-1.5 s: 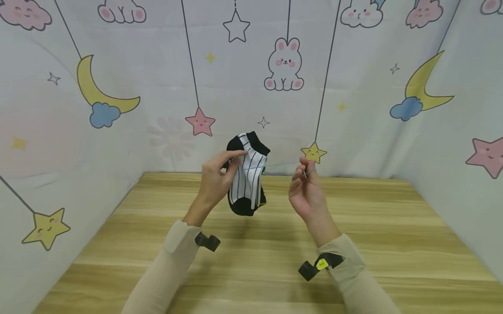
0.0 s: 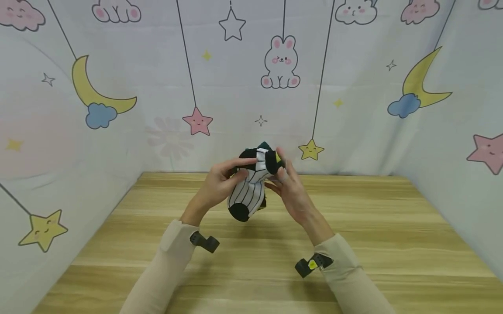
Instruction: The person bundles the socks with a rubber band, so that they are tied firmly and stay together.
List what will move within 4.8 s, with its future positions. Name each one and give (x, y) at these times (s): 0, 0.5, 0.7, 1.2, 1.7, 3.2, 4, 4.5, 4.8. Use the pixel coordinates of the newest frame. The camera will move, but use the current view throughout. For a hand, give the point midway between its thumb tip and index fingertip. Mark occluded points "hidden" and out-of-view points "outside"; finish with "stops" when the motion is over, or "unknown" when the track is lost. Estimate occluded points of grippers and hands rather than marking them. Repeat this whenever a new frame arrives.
bundle of striped and dark green socks: (253, 181) (252, 191) (252, 194) (256, 193) (257, 188) (249, 209) (258, 202) (260, 195) (264, 187)
blue rubber band: hidden hidden hidden hidden (286, 169) (266, 185) (265, 178) stops
left hand: (248, 167) (252, 176) (253, 177) (255, 179) (254, 171) (260, 191) (261, 179) (259, 174) (257, 171)
right hand: (275, 158) (269, 162) (271, 161) (272, 161) (276, 158) (254, 188) (262, 175) (270, 168) (282, 162)

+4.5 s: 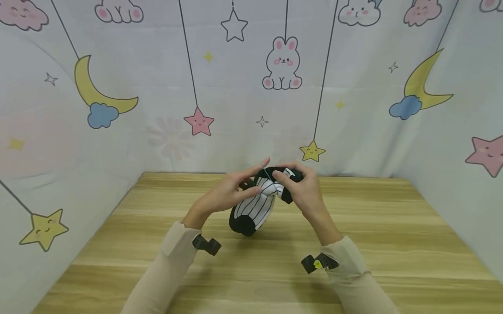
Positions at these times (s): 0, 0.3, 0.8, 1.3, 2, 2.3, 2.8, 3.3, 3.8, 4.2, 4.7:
bundle of striped and dark green socks: (262, 196) (266, 188) (267, 190) (267, 191) (267, 191) (268, 194) (268, 196) (275, 189) (271, 192) (267, 198) (267, 205)
blue rubber band: (269, 176) (268, 175) (270, 178) (271, 179) (270, 180) (273, 185) (272, 188) (278, 179) (279, 182) (278, 187) (278, 194)
left hand: (260, 175) (258, 172) (260, 181) (259, 183) (259, 183) (261, 188) (259, 190) (260, 190) (251, 193) stops
right hand: (271, 169) (283, 163) (283, 163) (282, 165) (281, 165) (280, 166) (281, 166) (290, 160) (292, 163) (290, 171) (293, 185)

